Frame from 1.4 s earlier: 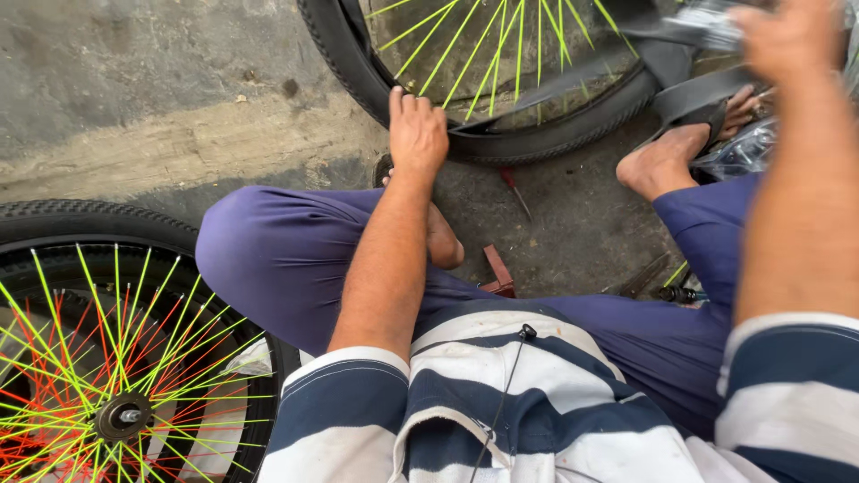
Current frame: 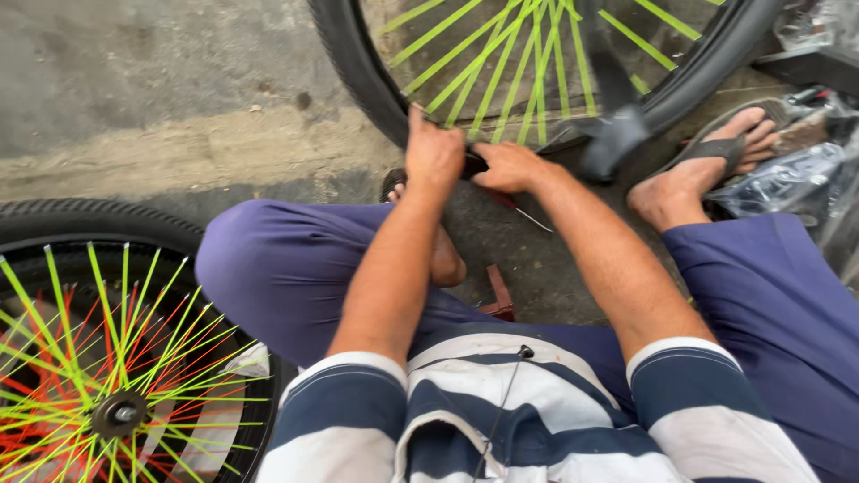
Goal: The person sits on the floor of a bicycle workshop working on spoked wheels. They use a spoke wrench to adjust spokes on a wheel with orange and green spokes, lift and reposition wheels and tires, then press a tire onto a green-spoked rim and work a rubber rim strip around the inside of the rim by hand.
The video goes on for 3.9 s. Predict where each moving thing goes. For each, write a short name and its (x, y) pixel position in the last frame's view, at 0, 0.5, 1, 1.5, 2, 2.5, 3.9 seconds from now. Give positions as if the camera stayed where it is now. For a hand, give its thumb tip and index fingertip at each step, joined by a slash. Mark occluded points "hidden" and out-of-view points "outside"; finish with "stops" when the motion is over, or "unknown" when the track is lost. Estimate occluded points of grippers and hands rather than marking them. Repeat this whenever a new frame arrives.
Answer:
green-spoked wheel with black tire: (537, 47) (538, 59) (527, 65) (531, 68) (535, 79) (537, 81) (549, 74)
black rubber strip (flat inner tube): (611, 94) (560, 131) (626, 84) (633, 131) (640, 135) (701, 80) (639, 116)
left hand: (458, 135)/(453, 140) (456, 117)/(450, 121) (468, 130)/(465, 128) (479, 151)/(477, 152) (477, 153)/(478, 155) (468, 130)/(467, 123) (470, 136)/(472, 133)
right hand: (462, 174)/(467, 153) (579, 62)/(601, 64) (632, 85)/(631, 35) (639, 94)/(661, 72) (522, 162)/(515, 154) (515, 176)/(504, 140) (518, 143)/(497, 129)

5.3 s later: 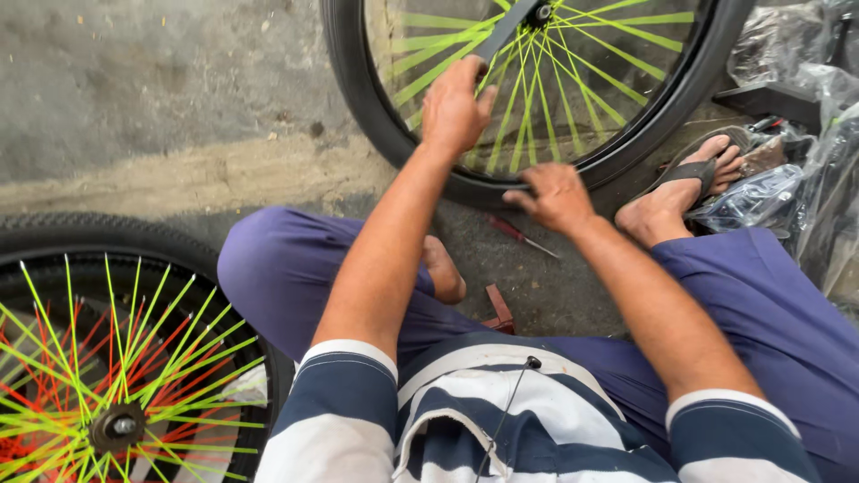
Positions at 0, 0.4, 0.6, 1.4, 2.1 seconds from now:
green-spoked wheel with black tire: (534, 60) (521, 64) (509, 78) (504, 98) (496, 112)
black rubber strip (flat inner tube): (503, 34) (540, 32) (501, 72) (418, 108) (419, 123)
left hand: (501, 87)/(491, 63) (538, 98)/(561, 70) (503, 115)/(503, 114) (474, 201)/(475, 168) (487, 200)/(487, 198)
right hand: (497, 194)/(517, 175) (567, 193)/(572, 165) (593, 180)/(594, 157) (593, 182)/(603, 149) (509, 211)/(526, 195)

